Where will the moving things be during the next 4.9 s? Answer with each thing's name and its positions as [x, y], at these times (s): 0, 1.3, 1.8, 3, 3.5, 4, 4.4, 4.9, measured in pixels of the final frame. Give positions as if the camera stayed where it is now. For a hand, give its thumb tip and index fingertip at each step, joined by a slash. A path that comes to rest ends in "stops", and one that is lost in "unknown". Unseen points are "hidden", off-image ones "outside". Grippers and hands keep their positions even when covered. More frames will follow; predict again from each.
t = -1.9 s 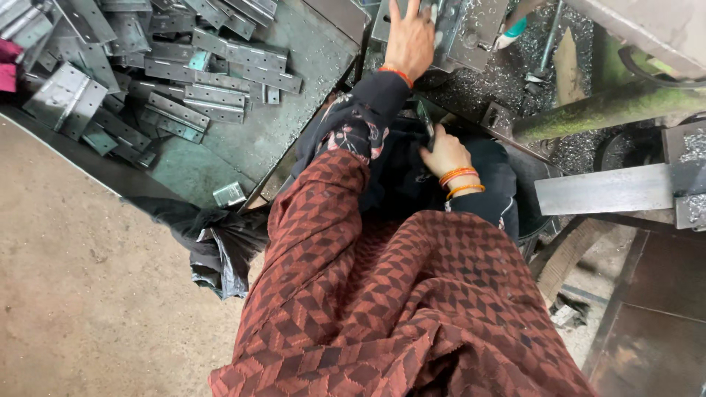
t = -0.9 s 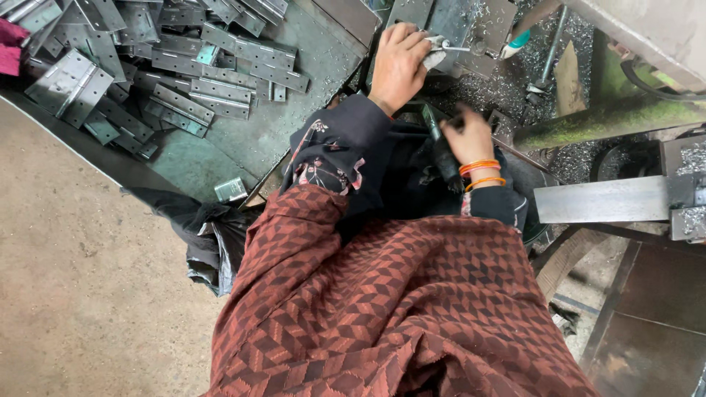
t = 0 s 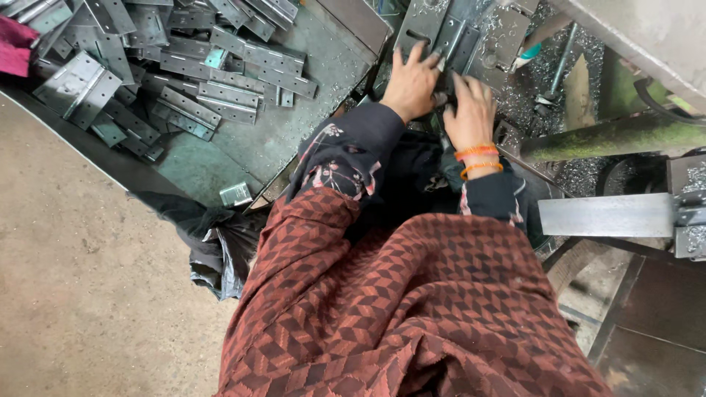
green metal crank lever: hidden [429, 149] [433, 141] [422, 151] [417, 140] [412, 138] [414, 134] [431, 134]
steel butt hinge: [455, 46] [462, 29] [462, 24] [445, 24] hidden hidden hidden hidden
steel butt hinge: [188, 114] [188, 114] [188, 114] [188, 114] [188, 114] [188, 114] [196, 125] [419, 53]
left hand: [439, 99]/[438, 60] [442, 61]/[440, 48] [446, 48]/[447, 37] [449, 44]/[440, 27] unknown
right hand: [448, 108]/[456, 72] [415, 176]/[433, 155] [426, 167]/[443, 143] [416, 179]/[432, 154] [414, 167]/[430, 148] [410, 169]/[427, 148] [411, 165]/[428, 143] [421, 162]/[440, 139]

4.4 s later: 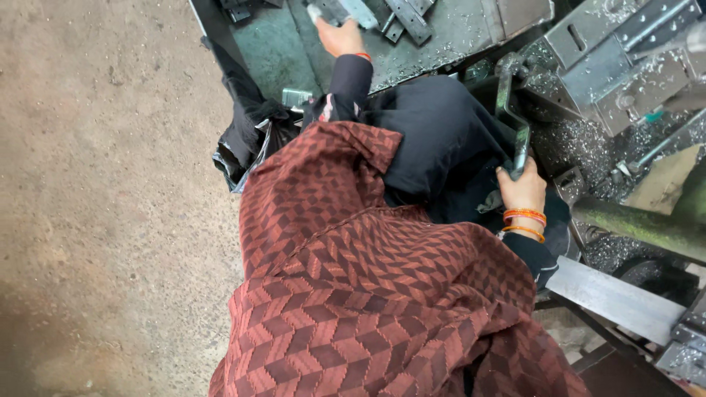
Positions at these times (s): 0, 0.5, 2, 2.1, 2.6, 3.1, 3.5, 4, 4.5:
green metal crank lever: [522, 141] [540, 151] [536, 155] [546, 152] [523, 156] [539, 151] [523, 152] [531, 153] [537, 153]
steel butt hinge: [344, 11] [619, 66] [654, 72] [653, 76] [654, 74] [661, 63] [664, 60] [667, 63] [660, 62]
left hand: [349, 13]/[313, 7] [574, 55]/[579, 27] [572, 103]/[587, 88] [579, 100]/[587, 89] [585, 91]/[599, 78] [601, 80]/[602, 74] [601, 76]/[602, 71] [617, 74]/[617, 71] [610, 78]/[621, 60]
right hand: [500, 168]/[526, 157] [510, 172]/[538, 160] [507, 180]/[542, 162] [516, 178]/[550, 161] [485, 180]/[518, 168] [510, 175]/[541, 160] [494, 176]/[525, 165] [499, 178]/[534, 162] [508, 175]/[534, 165]

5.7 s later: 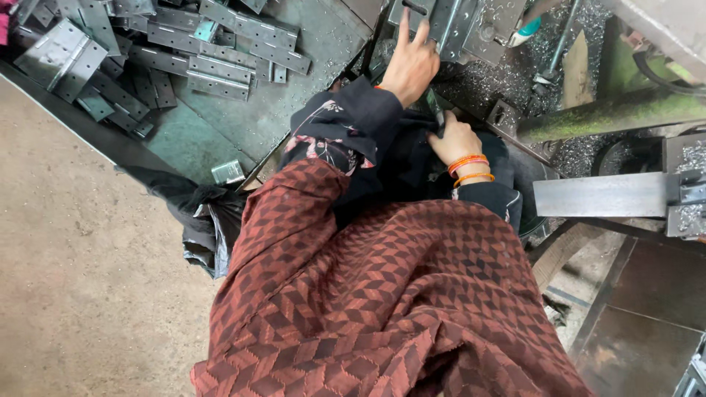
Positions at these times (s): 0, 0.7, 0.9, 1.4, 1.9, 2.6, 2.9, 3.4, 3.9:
green metal crank lever: [437, 111] [435, 112] [435, 112] [435, 112] [435, 112] [434, 114] [424, 124] [427, 121] [430, 116]
steel butt hinge: [450, 24] [449, 23] [481, 41] [447, 35] [458, 14] [453, 19] [451, 18] [453, 11] [454, 8]
left hand: [428, 66]/[423, 59] [425, 38]/[431, 16] [445, 23]/[452, 4] [433, 38]/[433, 10] [433, 57]/[439, 30] [441, 55]/[436, 37] [433, 50]/[435, 35] [439, 35]/[437, 28] [438, 35]/[439, 24]
right hand: [428, 136]/[447, 115] [455, 101]/[468, 80] [490, 69]/[504, 53] [441, 79]/[450, 55] [432, 130]/[453, 101] [427, 145]/[445, 119] [410, 158]/[428, 137] [418, 152]/[437, 130] [423, 147]/[440, 126]

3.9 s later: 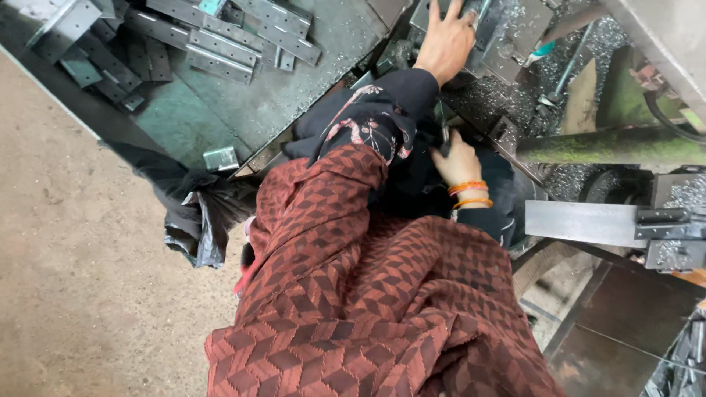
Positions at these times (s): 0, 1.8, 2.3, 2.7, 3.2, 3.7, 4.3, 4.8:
steel butt hinge: [222, 55] hidden hidden [277, 100] [274, 102] [319, 38] [501, 31] [492, 21]
right hand: [432, 151]/[451, 132] [429, 145]/[445, 129] [431, 146]/[449, 129] [431, 143]/[450, 124] [431, 144]/[451, 130] [432, 148]/[453, 128] [437, 151]/[460, 127] [440, 145]/[463, 125]

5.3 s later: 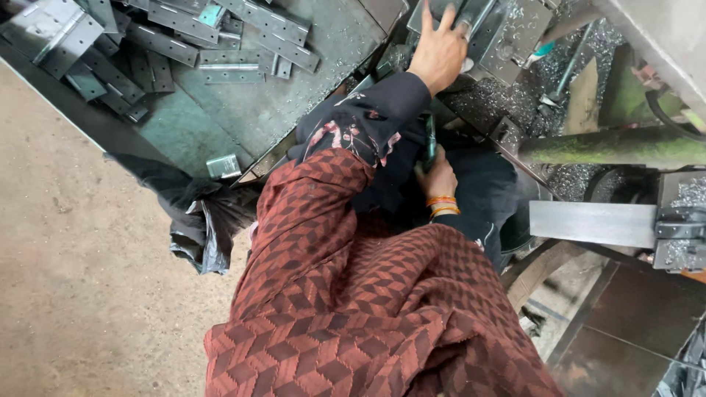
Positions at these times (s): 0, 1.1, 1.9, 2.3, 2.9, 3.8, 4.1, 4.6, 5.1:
green metal crank lever: [430, 135] [441, 125] [440, 125] [423, 137] [443, 122] stops
steel butt hinge: [478, 24] [473, 20] [476, 16] [477, 11] [470, 27] [484, 51] [528, 45] [464, 43] [475, 31]
left hand: [455, 53]/[454, 40] [459, 43]/[460, 36] [463, 39]/[466, 23] [463, 22]/[461, 13] [452, 65]/[443, 52] [452, 49]/[456, 29] [486, 32]/[493, 20] [452, 63]/[453, 40] [447, 60]/[455, 46]
right hand: [415, 165]/[436, 147] [431, 151]/[451, 130] [432, 152]/[450, 132] [410, 167]/[429, 145] [433, 148]/[455, 128] [487, 98]/[498, 84] [544, 74]/[554, 76] [453, 93]/[460, 72] [430, 157]/[452, 135]

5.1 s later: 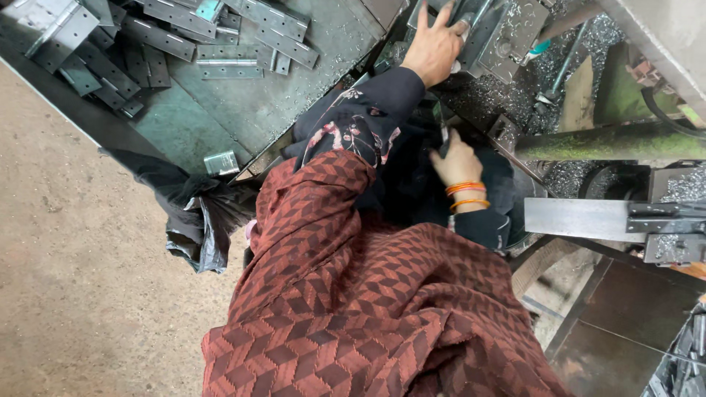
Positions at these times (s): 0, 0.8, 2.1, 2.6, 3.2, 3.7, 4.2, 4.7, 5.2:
green metal crank lever: [442, 121] [434, 125] [440, 118] [429, 130] [424, 122] stops
steel butt hinge: [475, 24] [471, 18] [475, 12] [476, 8] hidden hidden hidden hidden hidden
steel butt hinge: [282, 36] [282, 36] [282, 36] [282, 36] [282, 36] [282, 36] [276, 40] [278, 37] [273, 17]
left hand: [447, 54]/[455, 40] [455, 38]/[453, 31] [461, 40]/[457, 29] [470, 26]/[464, 15] [293, 65]/[287, 49] [264, 67]/[247, 47] [271, 37]/[237, 40] [266, 43]/[237, 40] [292, 23]/[275, 6]
right hand: [430, 152]/[453, 130] [423, 152]/[441, 132] [429, 147]/[447, 127] [413, 161]/[433, 141] [420, 152]/[437, 133] stops

